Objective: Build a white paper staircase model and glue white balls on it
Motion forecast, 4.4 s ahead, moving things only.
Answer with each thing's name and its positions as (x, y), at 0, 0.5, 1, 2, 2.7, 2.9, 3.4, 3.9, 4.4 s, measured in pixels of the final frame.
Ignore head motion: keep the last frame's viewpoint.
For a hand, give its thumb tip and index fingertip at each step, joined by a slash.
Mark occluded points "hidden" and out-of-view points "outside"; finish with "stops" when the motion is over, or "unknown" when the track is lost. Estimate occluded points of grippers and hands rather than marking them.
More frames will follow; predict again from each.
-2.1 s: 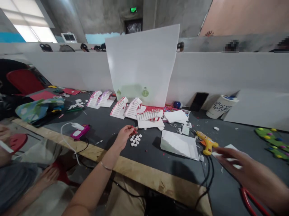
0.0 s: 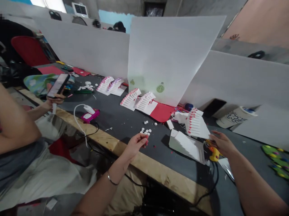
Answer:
plain white paper staircase: (186, 146) (186, 146) (186, 146) (185, 142) (183, 141) stops
thin red strip: (147, 140) (158, 147) (165, 157) (171, 140) hidden hidden hidden hidden hidden
left hand: (149, 139)/(148, 139) (157, 143)/(154, 145) (167, 159)/(164, 158) (172, 143)/(172, 143) (173, 142)/(173, 144) (173, 143)/(174, 144) (175, 144)/(176, 145) stops
right hand: (207, 134)/(211, 132) (197, 144)/(196, 141) (167, 162)/(165, 162) (186, 147)/(190, 137) (184, 148)/(186, 139) stops

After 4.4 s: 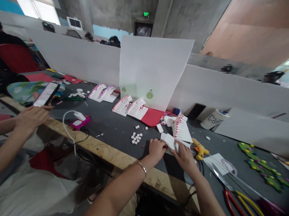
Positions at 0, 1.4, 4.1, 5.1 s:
plain white paper staircase: (172, 143) (178, 147) stops
thin red strip: hidden (145, 148) (174, 163) (171, 152)
left hand: (167, 148)/(167, 148) (147, 158)/(148, 158) (177, 170)/(172, 166) (170, 155)/(169, 155)
right hand: (172, 149)/(173, 141) (168, 168)/(166, 159) (197, 191)/(193, 184) (180, 155)/(180, 150)

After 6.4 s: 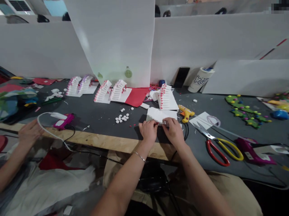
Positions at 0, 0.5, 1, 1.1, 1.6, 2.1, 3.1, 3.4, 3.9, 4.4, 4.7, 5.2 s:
thin red strip: (158, 124) (157, 123) (157, 123) (157, 124) (157, 123) (157, 123) (156, 121) (154, 121) (138, 121) (134, 124) stops
left hand: (156, 125)/(156, 125) (156, 125)/(155, 124) (156, 125)/(155, 125) (155, 125)/(155, 125) (156, 124)/(156, 125) (156, 124)/(156, 124) (155, 124)/(154, 123) (154, 123)/(154, 123) (140, 124)/(140, 122) (135, 127)/(136, 124) (133, 127)/(134, 121) (131, 124)/(131, 125)
right hand: (164, 124)/(162, 122) (164, 124)/(162, 122) (164, 124)/(163, 122) (164, 124)/(163, 122) (164, 124)/(163, 122) (165, 125)/(163, 122) (165, 124)/(164, 122) (165, 124)/(163, 121) (164, 124)/(163, 120) (150, 126)/(148, 121) (148, 125)/(148, 121) (144, 128)/(144, 127)

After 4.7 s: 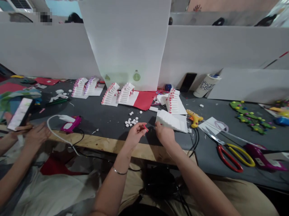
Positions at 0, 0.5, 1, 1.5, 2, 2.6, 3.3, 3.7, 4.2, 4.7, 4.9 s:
thin red strip: (146, 128) (145, 128) (158, 123) (160, 123) hidden hidden hidden hidden (156, 137) stops
left hand: (146, 130)/(146, 125) (144, 128)/(143, 128) (159, 126)/(160, 122) (161, 125)/(162, 125) (163, 124)/(164, 124) (164, 124)/(164, 124) (163, 124)/(164, 124) (165, 125)/(164, 124) (155, 123)/(160, 123) (156, 134)/(158, 133) (157, 139)/(159, 138)
right hand: (158, 129)/(157, 124) (155, 132)/(154, 131) (177, 131)/(176, 129) (173, 126)/(171, 120) (175, 126)/(172, 120) (173, 126)/(173, 120) (172, 125)/(172, 120) (171, 125)/(172, 120) (208, 134)/(208, 131) (213, 139)/(214, 136) (212, 138)/(214, 135)

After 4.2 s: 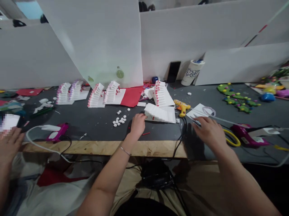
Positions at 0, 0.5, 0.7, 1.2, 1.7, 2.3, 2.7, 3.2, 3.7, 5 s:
thin red strip: (145, 134) (145, 133) (147, 133) (144, 121) (145, 119) (142, 119) (130, 124) (129, 126) (133, 128) (129, 127)
left hand: (143, 120)/(148, 119) (145, 130)/(146, 130) (146, 135)/(148, 134) (146, 122)/(147, 120) (147, 121)/(150, 120) (143, 121)/(146, 119) (129, 124)/(132, 123) (127, 126)/(129, 125) (128, 129)/(132, 128) (129, 126)/(128, 126)
right hand: (193, 123)/(193, 119) (200, 126)/(201, 123) (199, 126)/(201, 123) (199, 126)/(201, 123) (199, 125)/(201, 123) (199, 126)/(200, 122) (201, 123)/(200, 121) (171, 100)/(170, 100) (147, 93)/(143, 90) (169, 135)/(169, 138)

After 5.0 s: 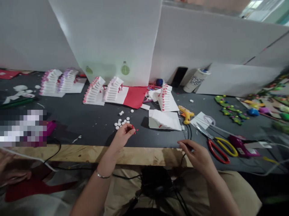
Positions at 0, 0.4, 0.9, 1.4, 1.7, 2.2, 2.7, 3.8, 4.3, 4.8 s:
thin red strip: (135, 130) (137, 129) (141, 133) (157, 128) (159, 127) hidden hidden hidden hidden hidden
left hand: (135, 130)/(134, 130) (138, 132)/(138, 131) (141, 134)/(143, 134) (158, 130)/(157, 127) (160, 129)/(157, 128) (158, 127)/(157, 128) (158, 127)/(157, 128) (158, 126)/(157, 127) (157, 126)/(157, 127) (155, 130)/(154, 128)
right hand: (180, 144)/(178, 146) (177, 143)/(175, 145) (168, 127)/(168, 119) (166, 129)/(165, 119) (168, 128)/(165, 118) (168, 128)/(165, 118) (168, 128)/(166, 117) (167, 128)/(162, 119) (167, 128)/(162, 120) (168, 130)/(167, 119)

